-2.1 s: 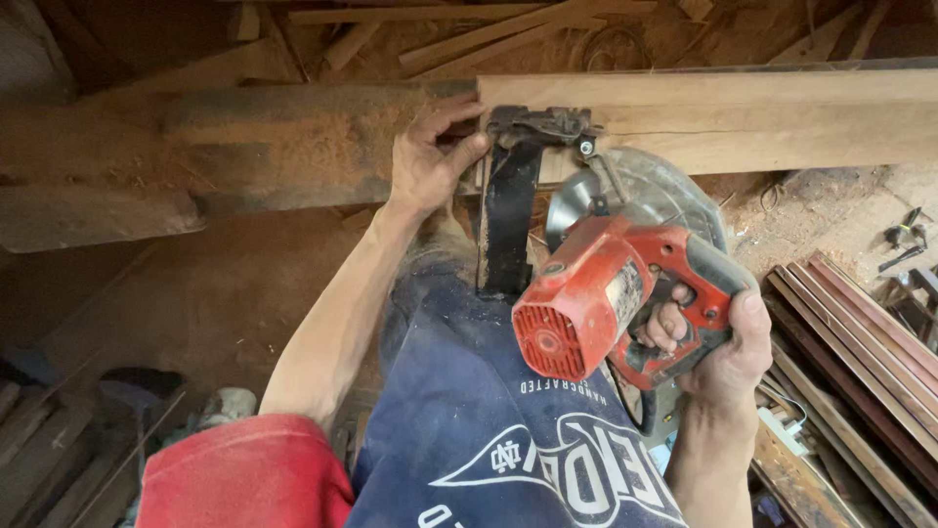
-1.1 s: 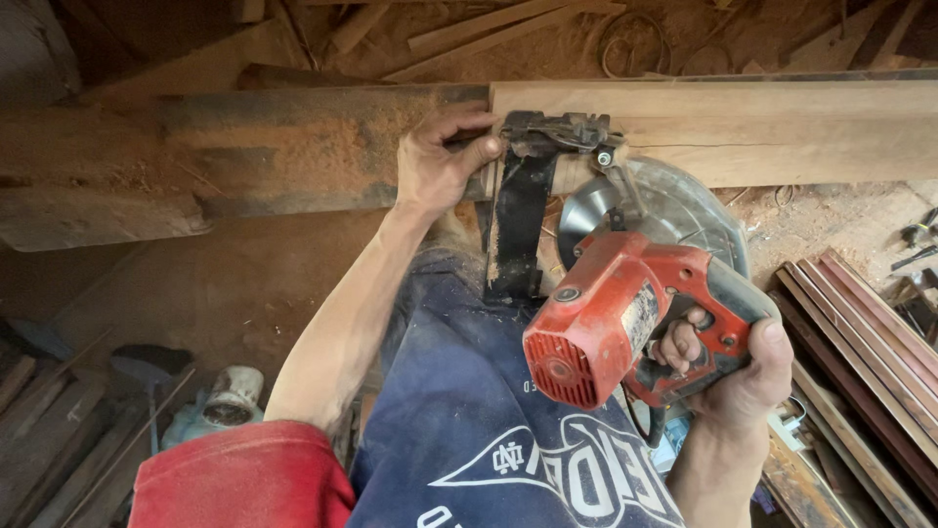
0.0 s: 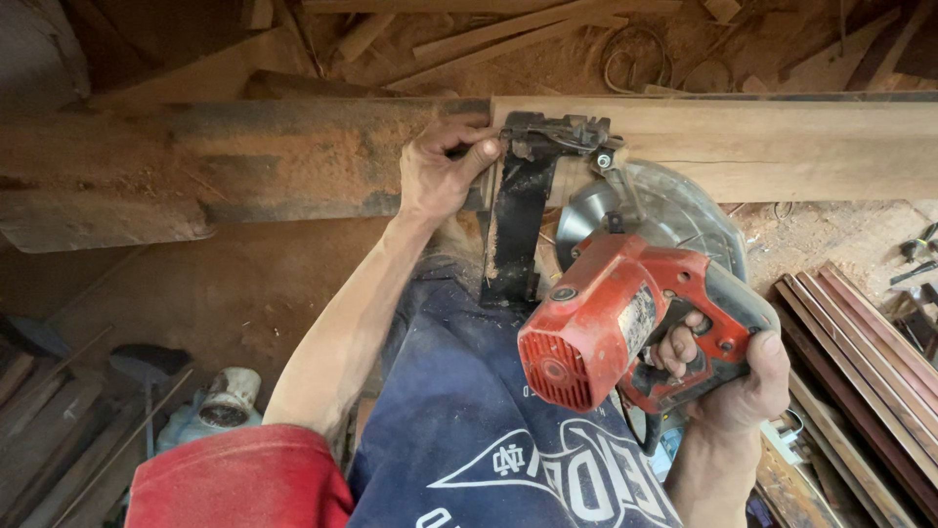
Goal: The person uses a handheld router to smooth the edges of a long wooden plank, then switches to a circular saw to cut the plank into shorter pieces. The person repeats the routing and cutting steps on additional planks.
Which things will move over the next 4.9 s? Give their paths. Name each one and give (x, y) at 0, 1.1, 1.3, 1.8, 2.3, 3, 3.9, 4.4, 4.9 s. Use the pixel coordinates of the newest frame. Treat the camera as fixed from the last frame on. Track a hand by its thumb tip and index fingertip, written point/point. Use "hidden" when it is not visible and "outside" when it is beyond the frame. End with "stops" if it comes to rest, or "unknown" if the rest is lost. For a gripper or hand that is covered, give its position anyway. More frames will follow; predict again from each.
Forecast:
red circular saw: (635, 289) (640, 274) (640, 272) (646, 261) (650, 252) (658, 243) (875, 149) outside outside
long pale wooden plank: (791, 150) (791, 150) (791, 150) (791, 150) (791, 150) (791, 150) (791, 150) (791, 150) (912, 91)
left hand: (498, 146)/(493, 135) (496, 149)/(489, 140) (495, 150)/(489, 139) (494, 150)/(489, 139) (496, 151)/(489, 141) (501, 155)/(496, 149) (462, 116)/(469, 112) (839, 98)/(882, 45) (825, 129)/(880, 16)
right hand: (773, 338)/(695, 333) (789, 344)/(712, 320) (792, 344)/(716, 320) (793, 333)/(723, 307) (798, 330)/(730, 304) (766, 315)/(737, 285) (912, 231)/outside outside outside

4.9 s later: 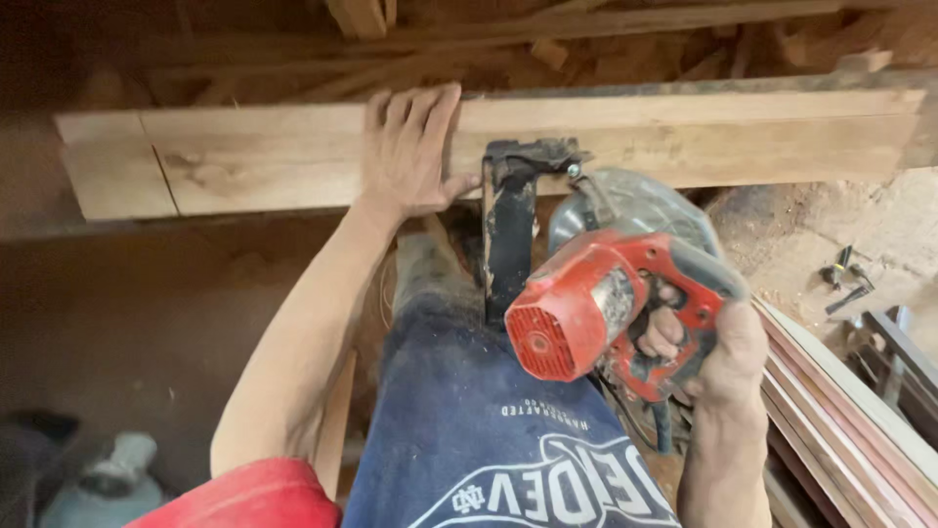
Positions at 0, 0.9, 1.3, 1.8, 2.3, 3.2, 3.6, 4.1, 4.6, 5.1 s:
red circular saw: (613, 274) (615, 258) (614, 261) (613, 258) (614, 257) (613, 241) (612, 231) (608, 221) (606, 206) (609, 190)
long pale wooden plank: (476, 144) (475, 141) (473, 143) (471, 141) (474, 139) (470, 135) (467, 133) stops
left hand: (474, 180)/(449, 84) (481, 178)/(456, 97) (480, 176)/(457, 101) (477, 175)/(457, 100) (477, 176)/(456, 102) (476, 168)/(457, 104) (476, 163)/(456, 106) stops
right hand: (750, 305)/(677, 279) (757, 291)/(684, 285) (757, 299)/(688, 281) (751, 296)/(677, 300) (753, 294)/(676, 295) (755, 288)/(680, 278) (747, 268)/(683, 269) (727, 276)/(682, 260) (711, 269)/(679, 246) (695, 248)/(684, 220)

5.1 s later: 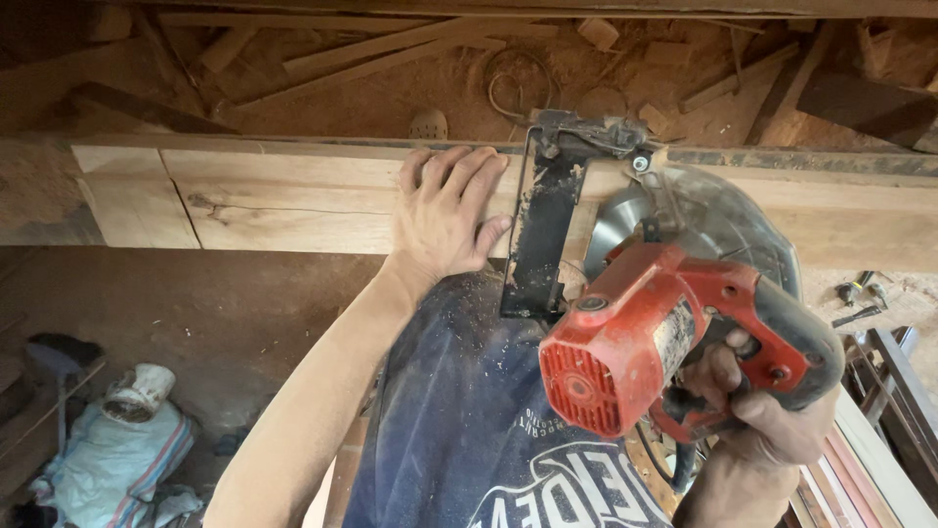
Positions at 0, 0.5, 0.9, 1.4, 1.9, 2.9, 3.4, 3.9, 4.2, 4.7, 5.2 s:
red circular saw: (663, 293) (698, 227) (728, 344) (622, 460) (601, 468) (543, 494) (558, 458) (609, 412) (592, 375) (608, 338) (614, 333)
long pale wooden plank: (504, 202) (504, 196) (521, 212) (575, 213) (545, 176) (507, 86) (549, 214) (530, 191) (537, 208) (493, 219) (495, 226)
left hand: (509, 217)/(496, 158) (504, 203)/(496, 144) (445, 273)/(429, 187) (448, 313)/(438, 232) (509, 276)/(486, 193) (477, 173)/(552, 182) (478, 221)/(562, 167) (462, 240)/(491, 152) (478, 211)/(471, 167) (495, 241)/(479, 180) (497, 246)/(480, 188)
right hand: (752, 402)/(742, 346) (789, 291)/(799, 225) (740, 427)/(749, 404) (608, 483)/(618, 477) (577, 500)/(589, 497) outside/(523, 517) (521, 501)/(549, 477) (580, 467)/(593, 461) (601, 443)/(617, 407) (723, 399)/(654, 377) (728, 392)/(666, 375)

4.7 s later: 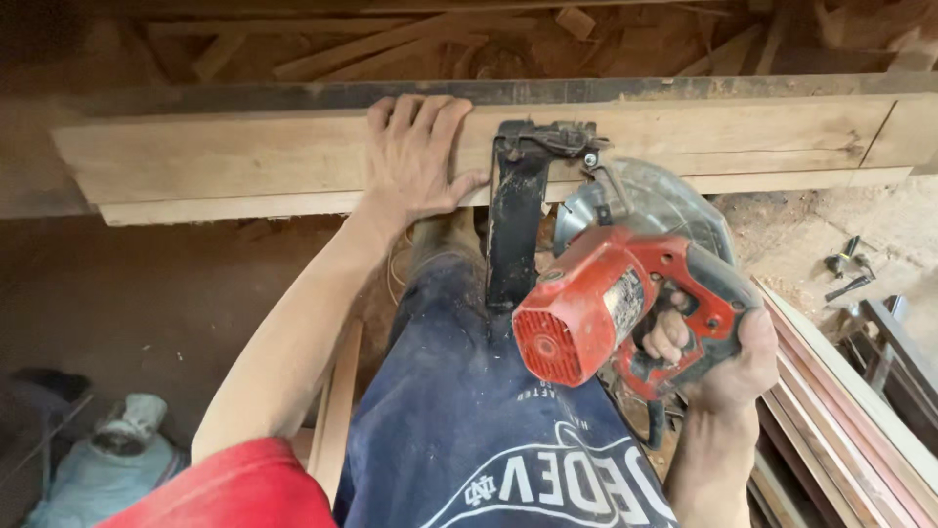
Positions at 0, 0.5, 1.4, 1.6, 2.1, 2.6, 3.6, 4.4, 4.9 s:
red circular saw: (623, 271) (630, 267) (628, 260) (627, 258) (627, 257) (626, 246) (625, 225) (623, 204) (621, 187)
long pale wooden plank: (481, 153) (482, 149) (479, 143) (478, 141) (475, 137) (470, 130) (458, 119) (452, 107) (451, 101)
right hand: (773, 317)/(683, 313) (779, 307)/(697, 310) (778, 300)/(693, 302) (779, 299)/(698, 307) (777, 306)/(699, 306) (770, 303)/(701, 293) (756, 286)/(702, 272) (743, 269)/(707, 245) (724, 252)/(704, 221)

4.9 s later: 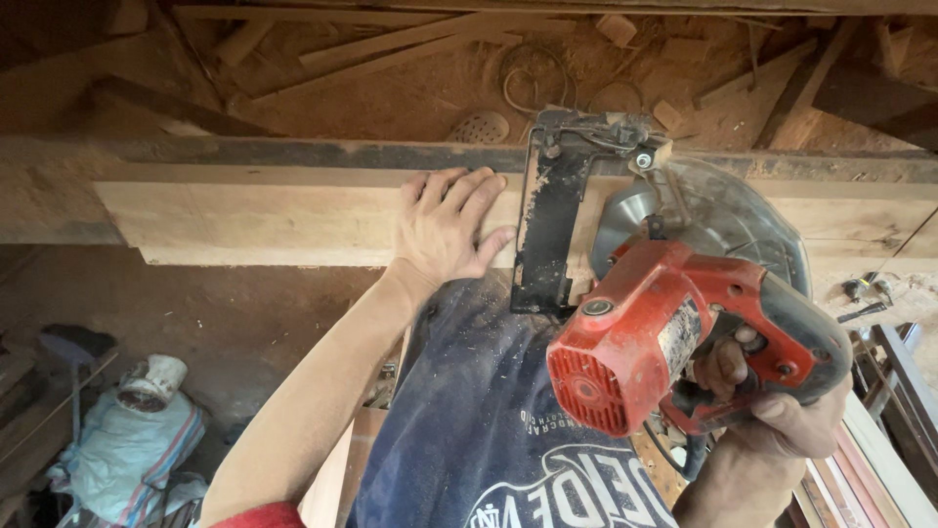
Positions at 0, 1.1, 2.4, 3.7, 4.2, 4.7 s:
red circular saw: (670, 293) (743, 400) (367, 400) (403, 390) (406, 392) (398, 390)
long pale wooden plank: (510, 214) (501, 312) stops
left hand: (510, 231)/(498, 179) (446, 202)/(432, 159) (253, 217)/(270, 170) (273, 254)/(272, 202) (265, 262)/(269, 212) (264, 255)/(270, 207)
right hand: (772, 403)/(751, 347) (727, 498)/(798, 448) (436, 488)/(424, 406) (504, 493)/(465, 451) (503, 502)/(465, 454) (492, 495)/(456, 454)

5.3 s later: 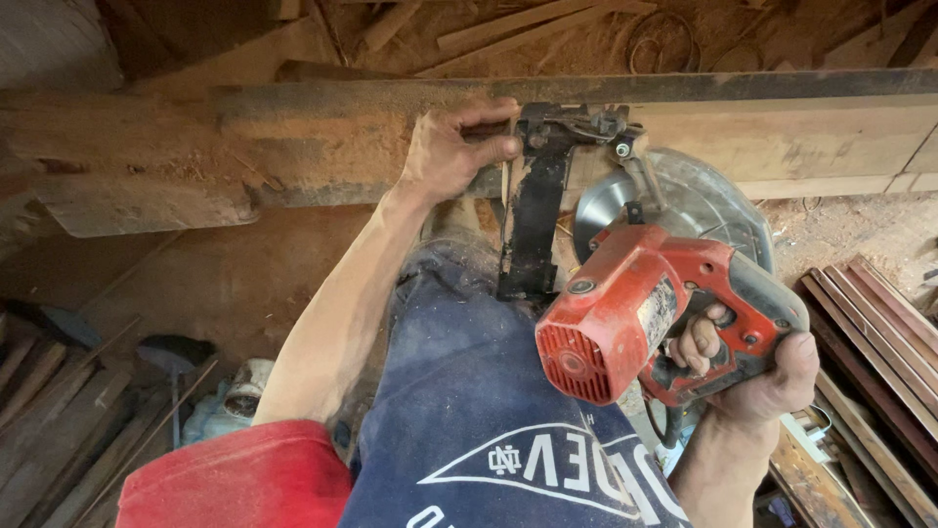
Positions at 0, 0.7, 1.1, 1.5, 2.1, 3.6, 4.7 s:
red circular saw: (651, 274) (650, 270) (651, 267) (653, 263) (650, 261) (662, 235) (745, 420)
left hand: (517, 151)/(511, 113) (513, 145)/(508, 115) (510, 139)/(507, 127) (511, 148)/(506, 131) (506, 161)/(503, 136) (506, 166)/(503, 153) (600, 294)/(594, 294)
right hand: (811, 347)/(719, 330) (809, 351)/(721, 327) (813, 349)/(726, 323) (804, 350)/(730, 319) (736, 348)/(723, 310) (753, 318)/(750, 286) (713, 445)/(733, 424)

